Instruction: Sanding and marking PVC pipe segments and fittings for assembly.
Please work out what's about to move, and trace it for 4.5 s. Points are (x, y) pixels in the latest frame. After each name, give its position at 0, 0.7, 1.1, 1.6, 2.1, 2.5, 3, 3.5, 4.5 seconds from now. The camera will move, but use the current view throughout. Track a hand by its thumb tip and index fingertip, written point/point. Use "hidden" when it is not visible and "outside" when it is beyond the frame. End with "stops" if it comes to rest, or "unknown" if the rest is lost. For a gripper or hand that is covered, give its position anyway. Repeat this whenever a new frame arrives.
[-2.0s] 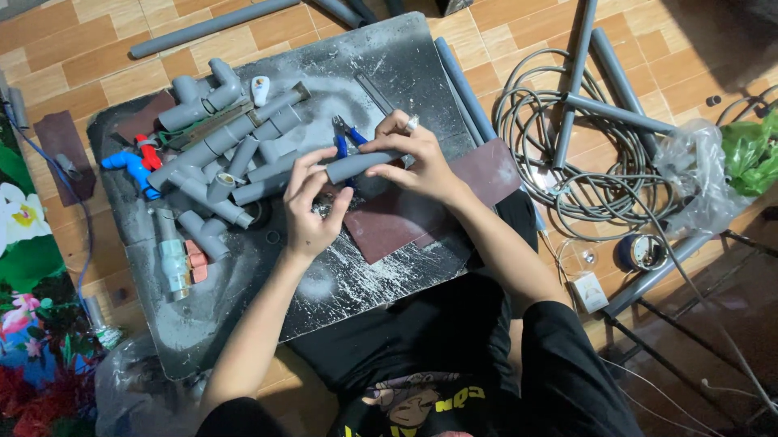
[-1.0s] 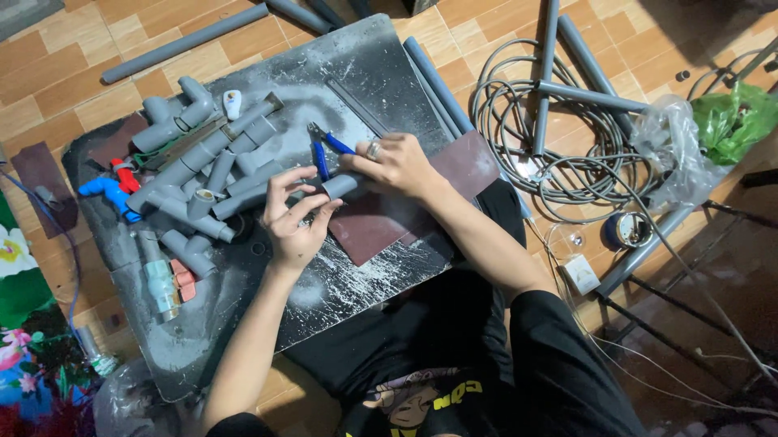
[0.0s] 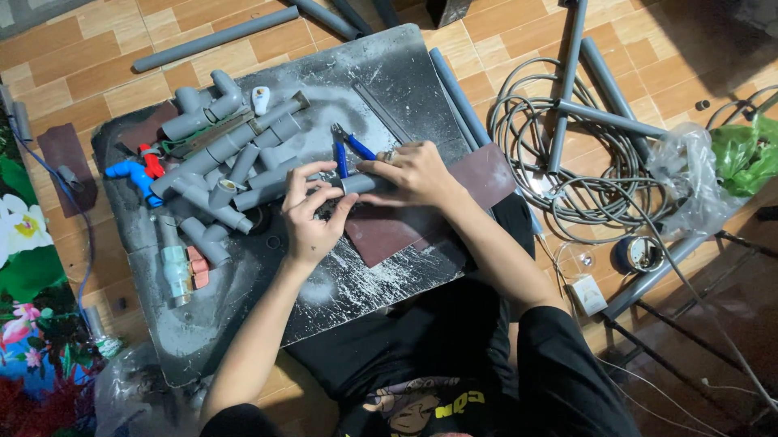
short gray PVC pipe segment: (372, 181) (373, 178) (374, 175) (375, 169) (381, 154) (369, 167) (389, 140) (372, 170) (372, 177)
left hand: (355, 192)/(341, 189) (360, 192)/(347, 190) (359, 192)/(348, 187) (358, 194)/(350, 185) (338, 192)/(330, 159) (348, 193)/(335, 149) (349, 191)/(344, 168) (344, 185)/(333, 163) (349, 193)/(342, 196)
right hand: (371, 193)/(359, 164) (372, 184)/(363, 157) (379, 188)/(376, 166) (382, 185)/(359, 147) (385, 169)/(370, 137) (367, 174)/(366, 155) (381, 149)/(380, 128) (372, 181)/(361, 157) (380, 185)/(357, 164)

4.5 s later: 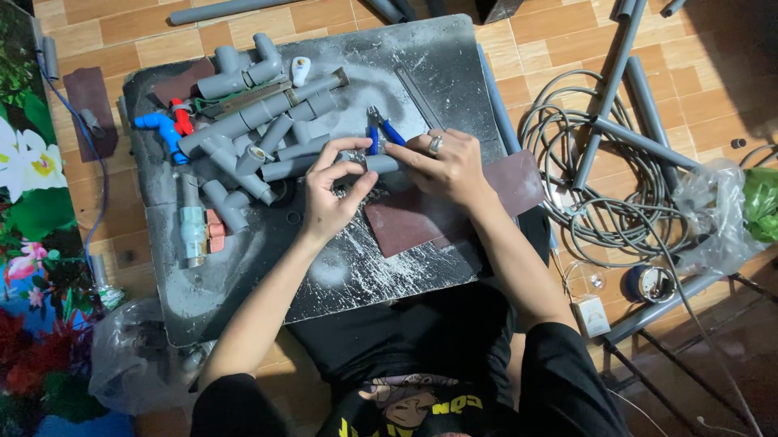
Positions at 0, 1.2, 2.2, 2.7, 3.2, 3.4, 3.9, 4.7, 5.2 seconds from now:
short gray PVC pipe segment: (400, 161) (409, 143) (425, 129) (414, 138) (398, 154) stops
left hand: (374, 175)/(367, 177) (337, 147)/(341, 148) (347, 157)/(343, 154) (340, 155)/(340, 157) (362, 163)/(358, 154) (364, 165)/(361, 157) (369, 169)/(361, 163) (364, 163)/(356, 164) (352, 160)/(350, 168)
right hand: (406, 171)/(387, 146) (416, 150)/(401, 127) (417, 145)/(423, 117) (405, 153)/(413, 127) (408, 164)/(400, 145) (407, 164)/(401, 146) (401, 167)/(396, 148) stops

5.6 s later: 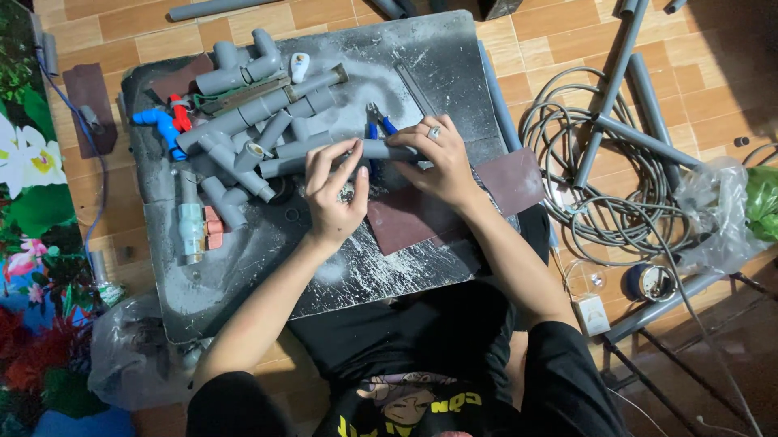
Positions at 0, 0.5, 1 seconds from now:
short gray PVC pipe segment: (395, 149) (400, 145) (405, 137)
left hand: (359, 168)/(360, 142) (369, 172)/(367, 141) (369, 167)/(364, 164)
right hand: (397, 165)/(394, 142) (401, 160)/(398, 136) (397, 149)/(404, 123)

